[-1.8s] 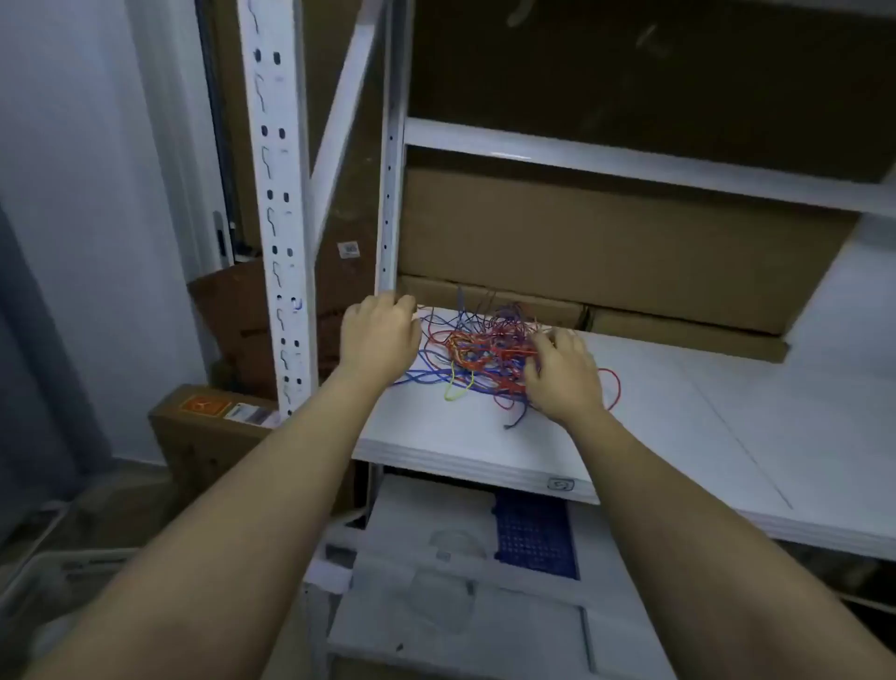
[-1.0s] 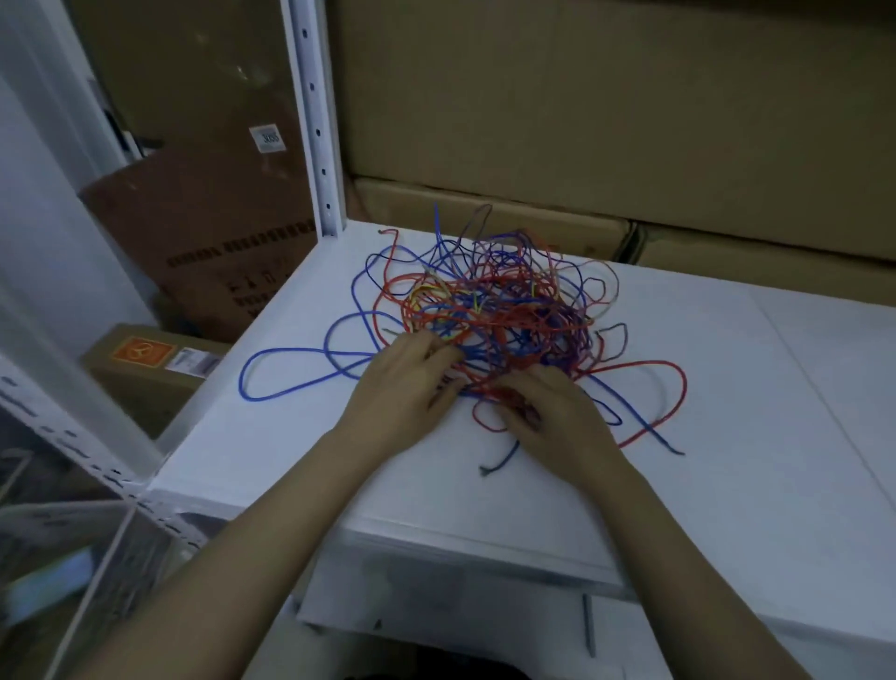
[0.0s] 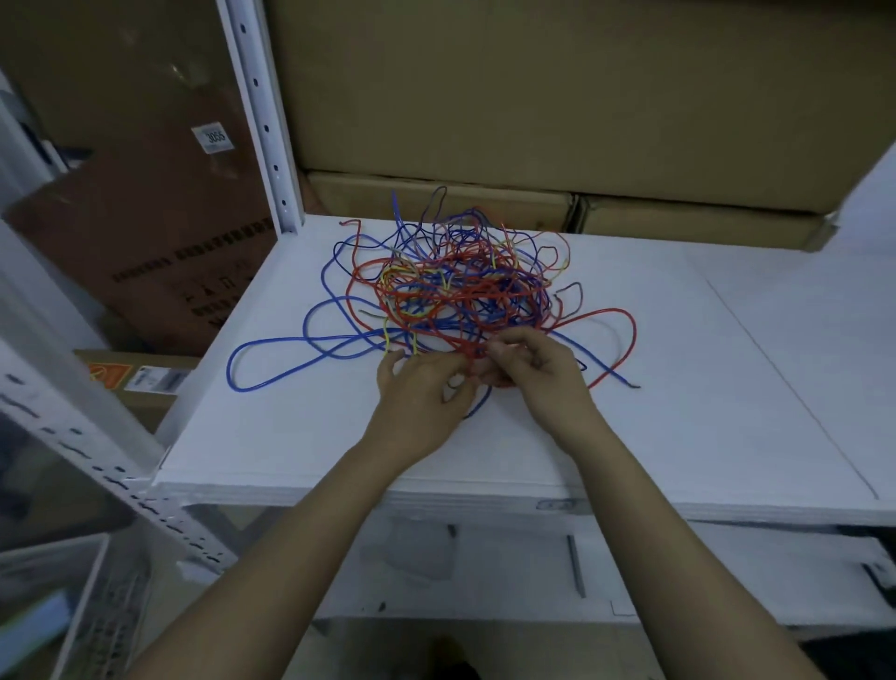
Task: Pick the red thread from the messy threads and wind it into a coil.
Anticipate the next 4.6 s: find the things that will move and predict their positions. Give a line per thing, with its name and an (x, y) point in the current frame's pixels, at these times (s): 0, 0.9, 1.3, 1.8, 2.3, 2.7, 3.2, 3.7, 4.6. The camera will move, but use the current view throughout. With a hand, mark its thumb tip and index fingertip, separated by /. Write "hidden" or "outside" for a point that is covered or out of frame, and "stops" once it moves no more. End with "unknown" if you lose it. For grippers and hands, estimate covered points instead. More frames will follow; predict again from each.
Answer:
thin red thread: (479, 351) (428, 259) (442, 48) outside outside outside (345, 148) (412, 204) (342, 228)
left hand: (470, 370)/(473, 375) (413, 248)/(423, 266) (395, 57)/(439, 64) outside outside outside (314, 57)/(329, 69) (411, 210)/(428, 225) (280, 159)/(319, 155)
right hand: (494, 345)/(486, 348) (418, 293)/(401, 290) (460, 64)/(469, 126) (458, 98)/(450, 153) outside (431, 126)/(425, 149) (403, 240)/(424, 254) (446, 163)/(430, 173) (411, 292)/(396, 318)

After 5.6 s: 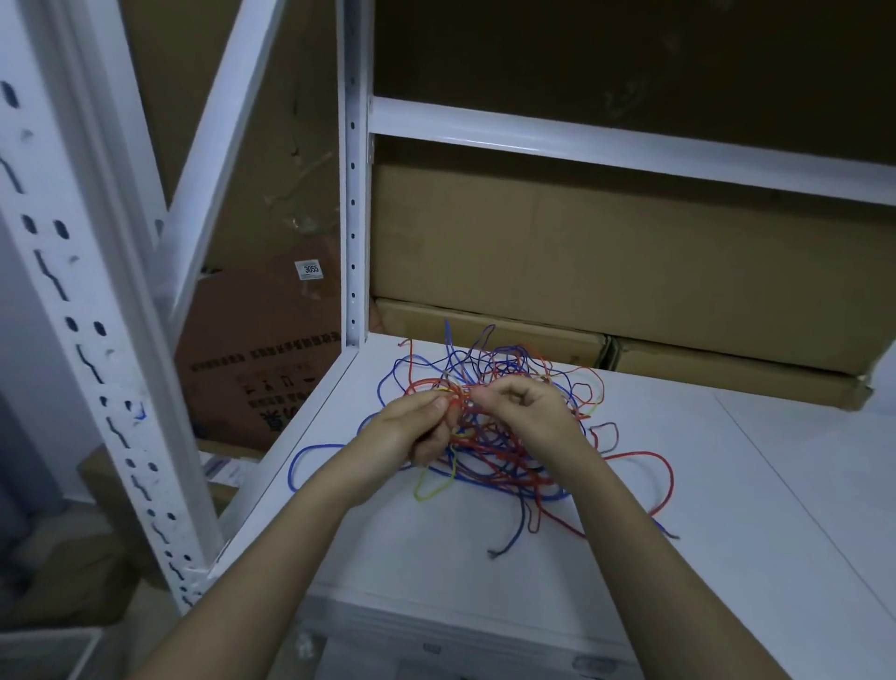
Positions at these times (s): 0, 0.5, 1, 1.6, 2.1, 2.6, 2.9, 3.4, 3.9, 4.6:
thin red thread: (462, 398) (484, 260) (494, 101) (454, 199) (446, 299) (481, 366) (487, 352) (462, 351) (454, 356) (459, 337)
left hand: (450, 397)/(446, 434) (413, 295)/(431, 311) (432, 156)/(455, 169) (435, 137)/(459, 141) (451, 300)/(468, 309) (477, 361)/(481, 397) (468, 332)/(493, 347) (451, 329)/(463, 329) (449, 333)/(453, 353) (450, 309)/(449, 334)
right hand: (471, 389)/(474, 404) (528, 279)/(512, 282) (534, 135)/(517, 144) (481, 243)/(471, 258) (461, 359)/(465, 361) (491, 350)/(488, 356) (506, 355)/(500, 373) (470, 388)/(462, 391) (466, 360)/(476, 375) (485, 353)/(474, 360)

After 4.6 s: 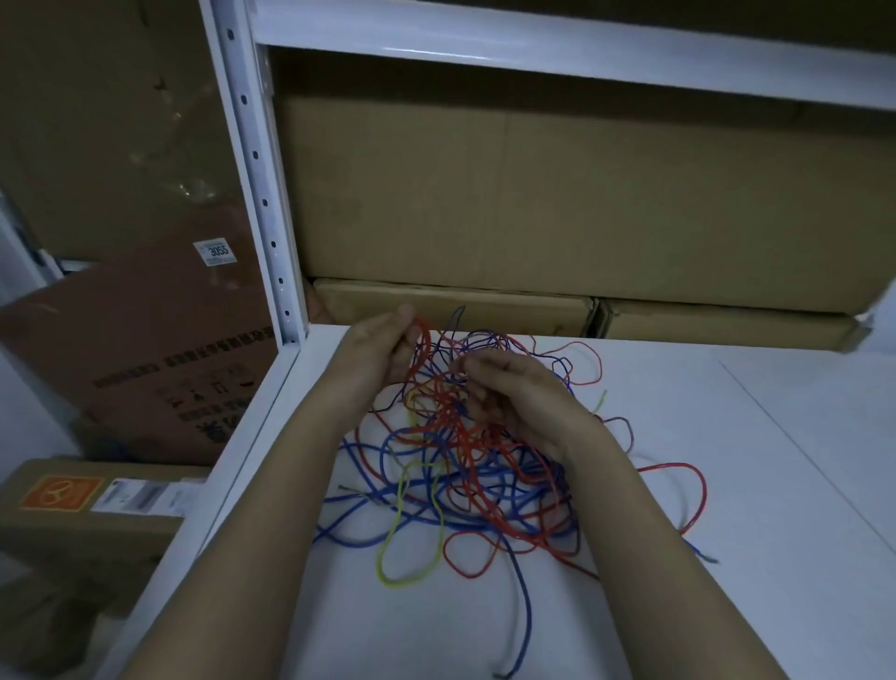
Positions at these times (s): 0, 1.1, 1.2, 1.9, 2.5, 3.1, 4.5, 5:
thin red thread: (424, 345) (445, 84) (440, 116) (391, 319) (424, 346) (437, 328) (439, 333) (470, 275)
left hand: (408, 305)/(410, 344) (394, 27)/(430, 94) (392, 52)/(434, 114) (391, 282)/(413, 287) (418, 336)/(433, 357) (432, 311)/(435, 343) (432, 312)/(438, 332) (452, 272)/(457, 264)
right hand: (462, 363)/(449, 374) outside (551, 35)/(528, 45) (424, 356)/(415, 352) (423, 352)/(442, 358) (440, 305)/(449, 326) (443, 345)/(452, 349) (476, 265)/(485, 282)

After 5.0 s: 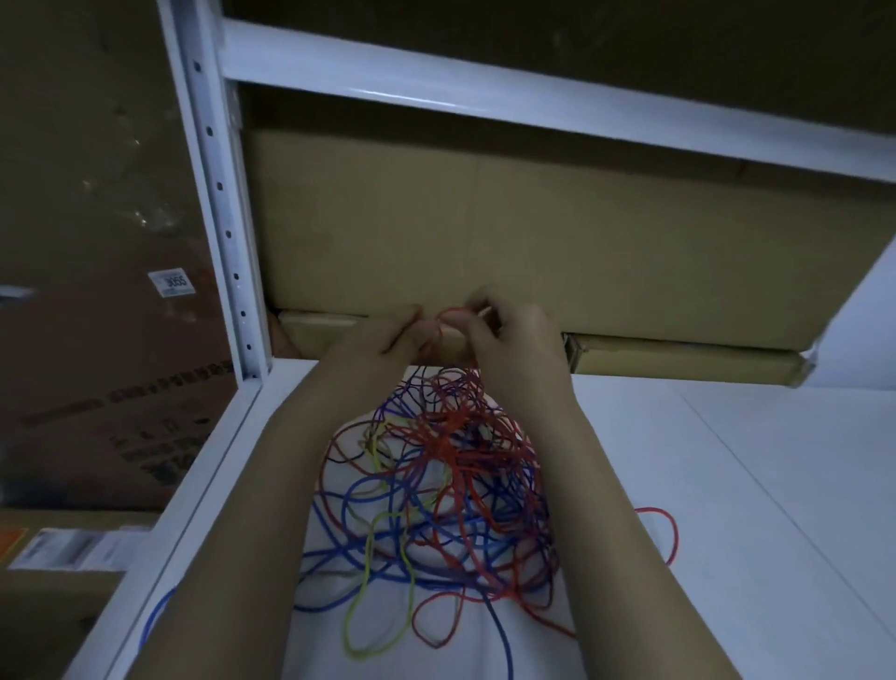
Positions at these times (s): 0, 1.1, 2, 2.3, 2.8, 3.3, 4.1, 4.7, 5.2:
thin red thread: (442, 320) (388, 315) (397, 331) (384, 298) (409, 329) (306, 313) (395, 357) (367, 328) (402, 354)
left hand: (424, 316)/(429, 306) (376, 264)/(383, 309) (406, 284)/(407, 335) (358, 262)/(377, 306) (387, 287)/(399, 334) (289, 286)/(310, 300) (364, 313)/(372, 369) (382, 330)/(386, 350) (383, 325)/(384, 364)
right hand: (448, 310)/(458, 328) (443, 262)/(439, 236) (418, 299)/(401, 326) (425, 318)/(402, 340) (458, 243)/(435, 259) (371, 412)/(358, 432) (407, 343)/(400, 361) (395, 391)/(382, 408) (419, 360)/(418, 388)

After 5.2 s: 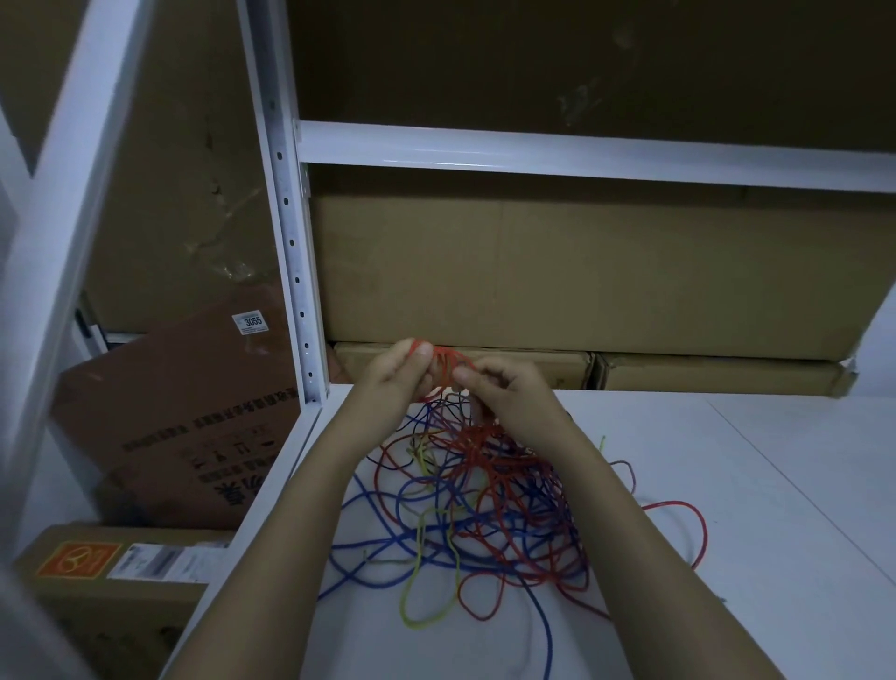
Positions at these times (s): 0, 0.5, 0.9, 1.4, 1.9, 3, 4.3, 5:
thin red thread: (444, 363) (420, 335) (435, 325) (393, 314) (449, 354) (445, 347) (448, 356) (437, 364)
left hand: (428, 341)/(430, 370) (400, 308)/(413, 335) (411, 301)/(424, 325) (399, 305)/(409, 310) (431, 320)/(438, 356) (429, 327)/(434, 355) (427, 337)/(456, 356) (429, 328)/(444, 359)
right hand: (458, 368)/(458, 392) (489, 306)/(466, 322) (485, 281)/(469, 297) (428, 384)/(432, 390) (453, 321)/(457, 320) (446, 322)/(457, 323) (462, 330)/(454, 358) (445, 338)/(442, 368)

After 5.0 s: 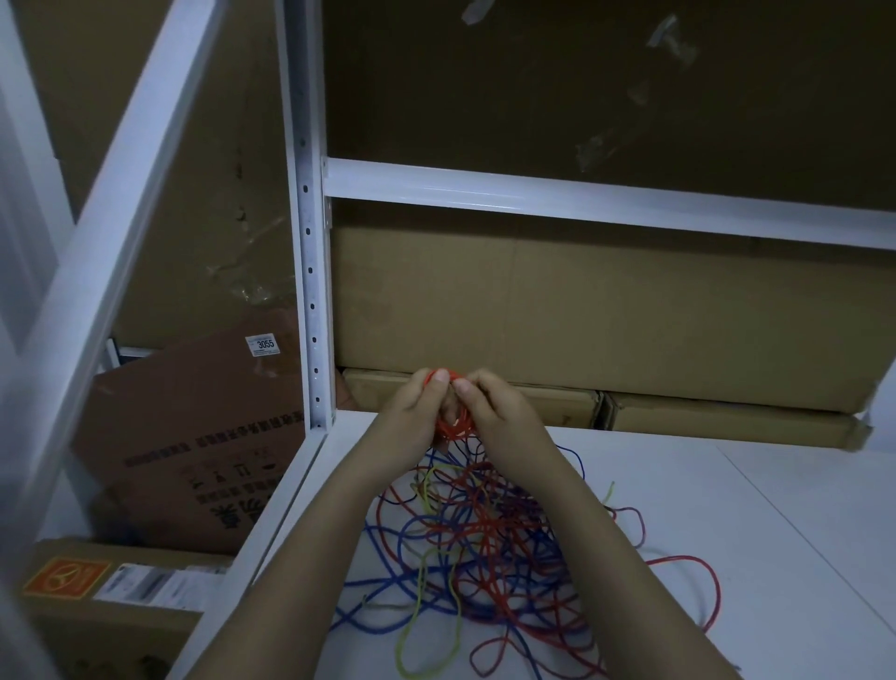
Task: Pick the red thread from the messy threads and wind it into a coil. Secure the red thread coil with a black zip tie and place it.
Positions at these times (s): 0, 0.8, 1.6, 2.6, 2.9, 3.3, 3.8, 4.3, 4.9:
thin red thread: (449, 402) (541, 435) outside outside outside outside outside outside outside
left hand: (443, 366)/(456, 397) (546, 408)/(552, 432) outside outside outside outside outside outside outside
right hand: (458, 377)/(454, 406) (551, 406)/(530, 413) outside outside outside outside outside outside outside

